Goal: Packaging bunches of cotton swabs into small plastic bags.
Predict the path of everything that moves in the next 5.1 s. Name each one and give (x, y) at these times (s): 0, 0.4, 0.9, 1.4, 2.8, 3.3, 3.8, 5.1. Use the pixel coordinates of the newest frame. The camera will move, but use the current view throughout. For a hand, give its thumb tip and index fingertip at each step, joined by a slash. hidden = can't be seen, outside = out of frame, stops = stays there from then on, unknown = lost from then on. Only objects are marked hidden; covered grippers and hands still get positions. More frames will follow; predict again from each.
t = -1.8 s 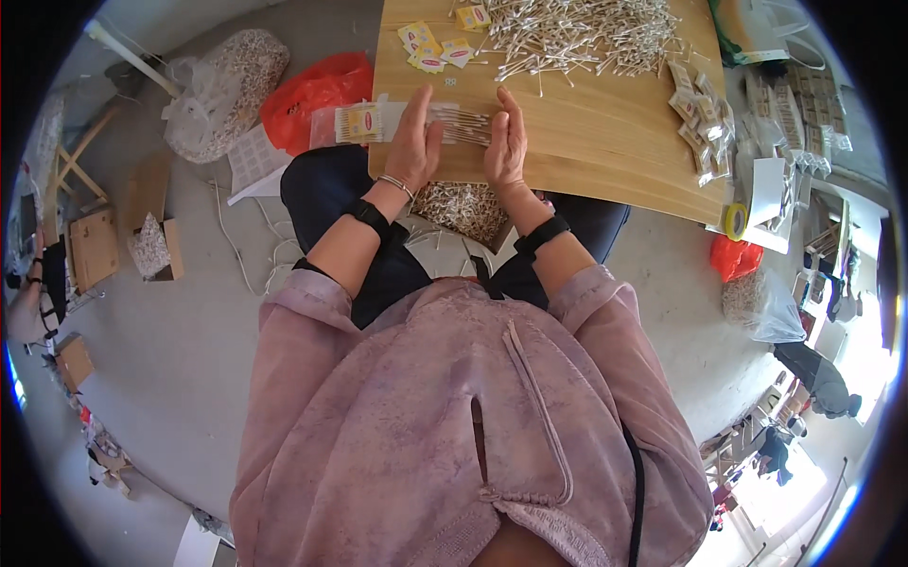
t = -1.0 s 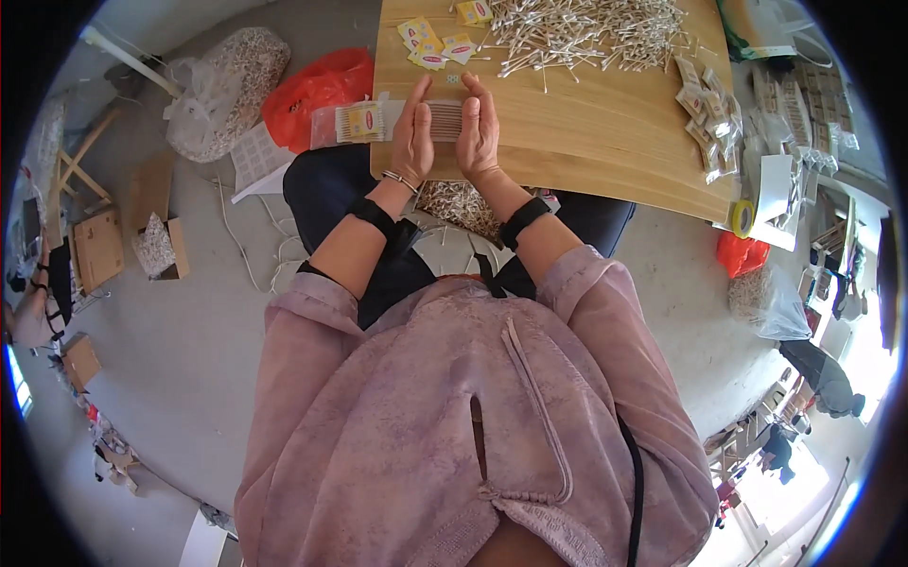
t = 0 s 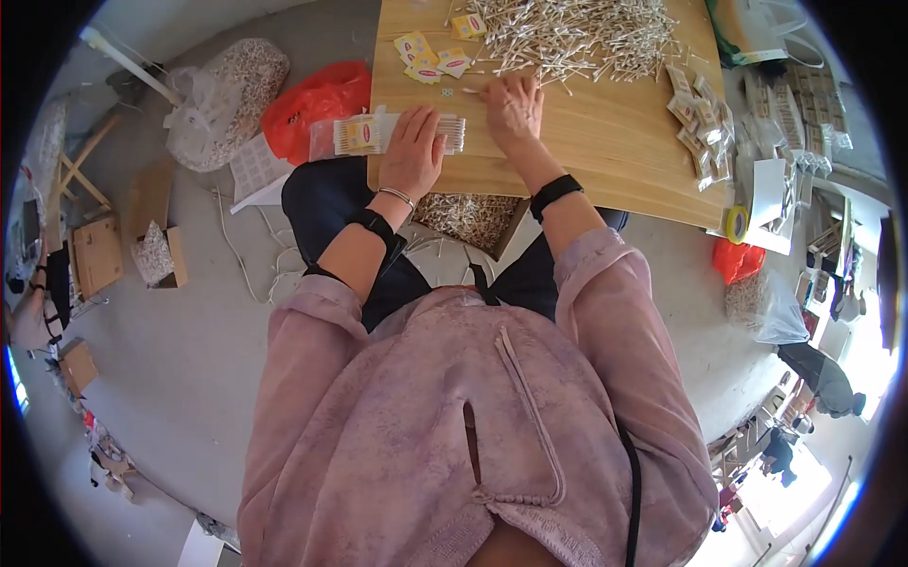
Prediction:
bunch of cotton swabs: (444, 135) (444, 134) (439, 133) (438, 131) (441, 133) (431, 132) (428, 131) (420, 132)
left hand: (441, 139)/(435, 113) (437, 136)/(430, 103) (420, 135)/(410, 100) (423, 136)/(414, 100) (419, 119)/(421, 99) (411, 114)/(421, 96) (402, 111)/(416, 96) (407, 143)/(410, 107)
right hand: (486, 95)/(489, 91) (469, 97)/(462, 87) (453, 119)/(450, 112) (448, 113)/(446, 110) (465, 115)/(462, 92) (422, 161)/(443, 112) (418, 159)/(440, 111) (418, 154)/(439, 109)

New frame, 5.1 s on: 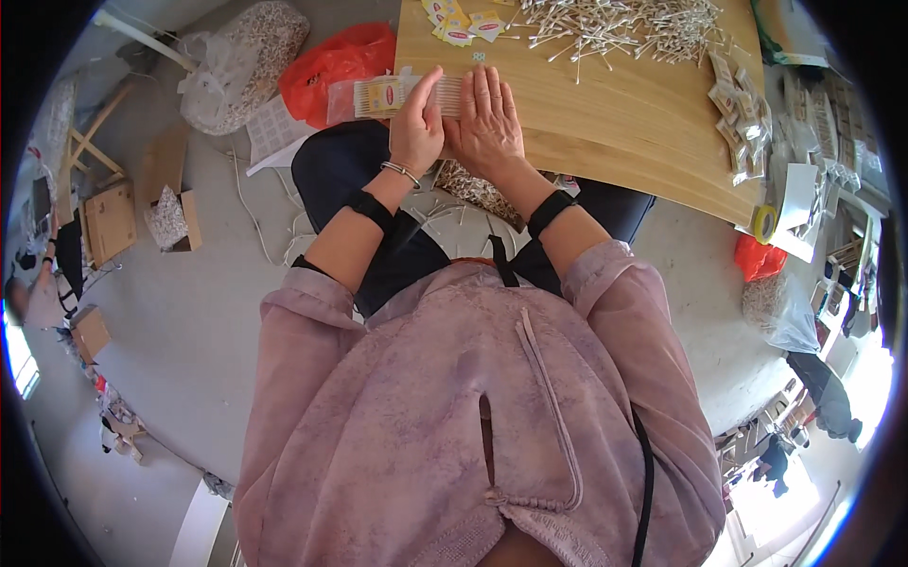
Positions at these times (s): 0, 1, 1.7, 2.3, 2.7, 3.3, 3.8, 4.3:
left hand: (435, 107)/(439, 71) (436, 84)/(441, 61) (454, 142)/(450, 112) (458, 138)/(450, 109) (459, 135)/(450, 105) (463, 130)/(450, 96) (466, 125)/(451, 93) (469, 121)/(451, 88)

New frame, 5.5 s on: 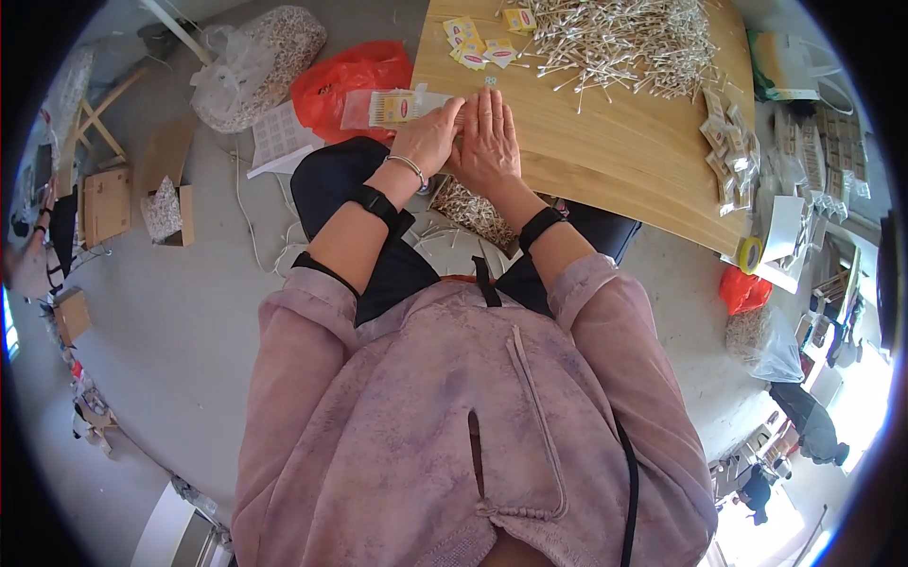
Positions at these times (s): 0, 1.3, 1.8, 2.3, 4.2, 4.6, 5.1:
small clear plastic bag with yellow label: (386, 109) (386, 109) (386, 109) (388, 112) (404, 112) stops
bunch of cotton swabs: (444, 106) (449, 120) (444, 120) (432, 118) (420, 115) (411, 109) hidden
left hand: (460, 125)/(460, 101) (439, 106)/(450, 89) (429, 100)/(442, 87) (373, 97)/(358, 80) (383, 93)/(396, 95) stops
right hand: (451, 138)/(475, 95) (437, 143)/(468, 104) (433, 144)/(464, 104) (432, 145)/(464, 101) (424, 110)/(450, 73) (399, 115)/(433, 76) (424, 106)/(447, 67)

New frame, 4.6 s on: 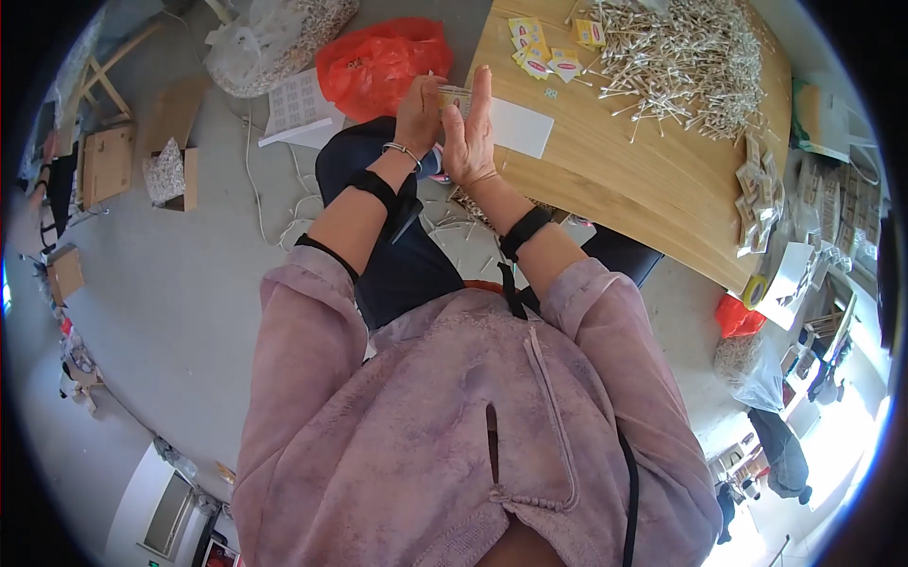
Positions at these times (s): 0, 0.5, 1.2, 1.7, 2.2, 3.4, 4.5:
left hand: (431, 80)/(441, 85) (433, 78)/(439, 81) (436, 79)/(439, 80) (427, 70)/(450, 82) (524, 145)/(535, 130) (529, 127)/(539, 108) (530, 141)/(535, 113)
right hand: (448, 110)/(486, 71) (472, 102)/(501, 64) (466, 99)/(485, 66) (451, 101)/(472, 67) (623, 99)/(643, 72) (611, 149)/(616, 131) (592, 161)/(590, 152)

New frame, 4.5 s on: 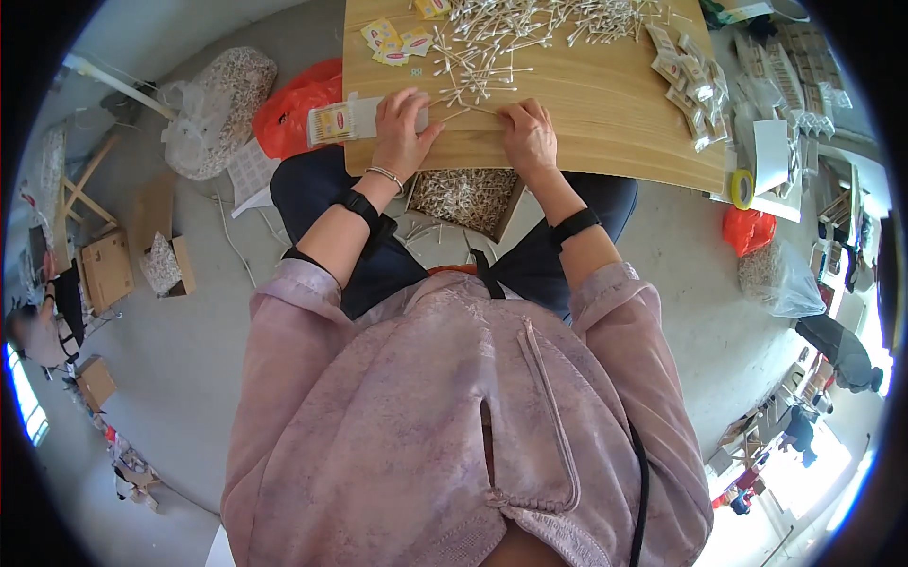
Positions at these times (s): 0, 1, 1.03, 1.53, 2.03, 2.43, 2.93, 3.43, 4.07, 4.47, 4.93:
left hand: (437, 126)/(428, 99) (444, 142)/(445, 127) (445, 142)/(447, 127) (437, 131)/(440, 107) (444, 131)/(449, 111) (444, 132)/(441, 121) (445, 132)/(441, 121) (448, 134)/(445, 116) (447, 132)/(436, 101) (445, 128)/(446, 111) (448, 129)/(446, 114)
right hand: (504, 121)/(499, 113) (464, 131)/(465, 124) (460, 131)/(461, 123) (465, 114)/(464, 107) (481, 101)/(482, 94) (483, 99)/(491, 89) (450, 104)/(464, 100) (485, 104)/(487, 99) (477, 104)/(471, 95) (491, 94)/(488, 79) (490, 86)/(493, 81)

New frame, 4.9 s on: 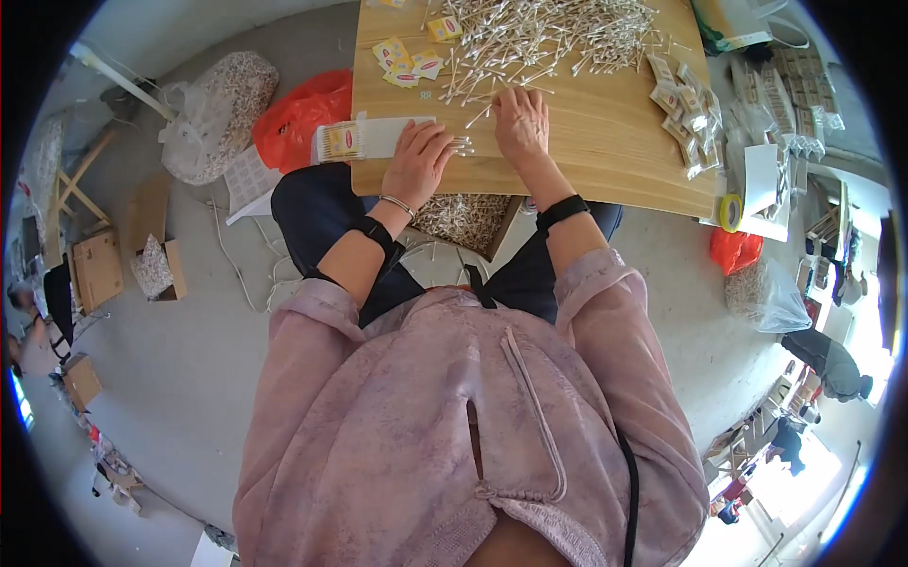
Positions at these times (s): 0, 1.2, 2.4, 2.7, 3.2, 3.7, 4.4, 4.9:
left hand: (450, 151)/(449, 136) (451, 150)/(449, 126) (439, 137)/(429, 137) (442, 141)/(431, 140) (457, 154)/(446, 120) (456, 159)/(448, 131) (456, 155)/(432, 115) (449, 151)/(426, 111)
right hand: (493, 109)/(496, 104) (494, 136)/(498, 131) (449, 154)/(454, 147) (456, 145)/(460, 147) (467, 124)/(461, 114) stops

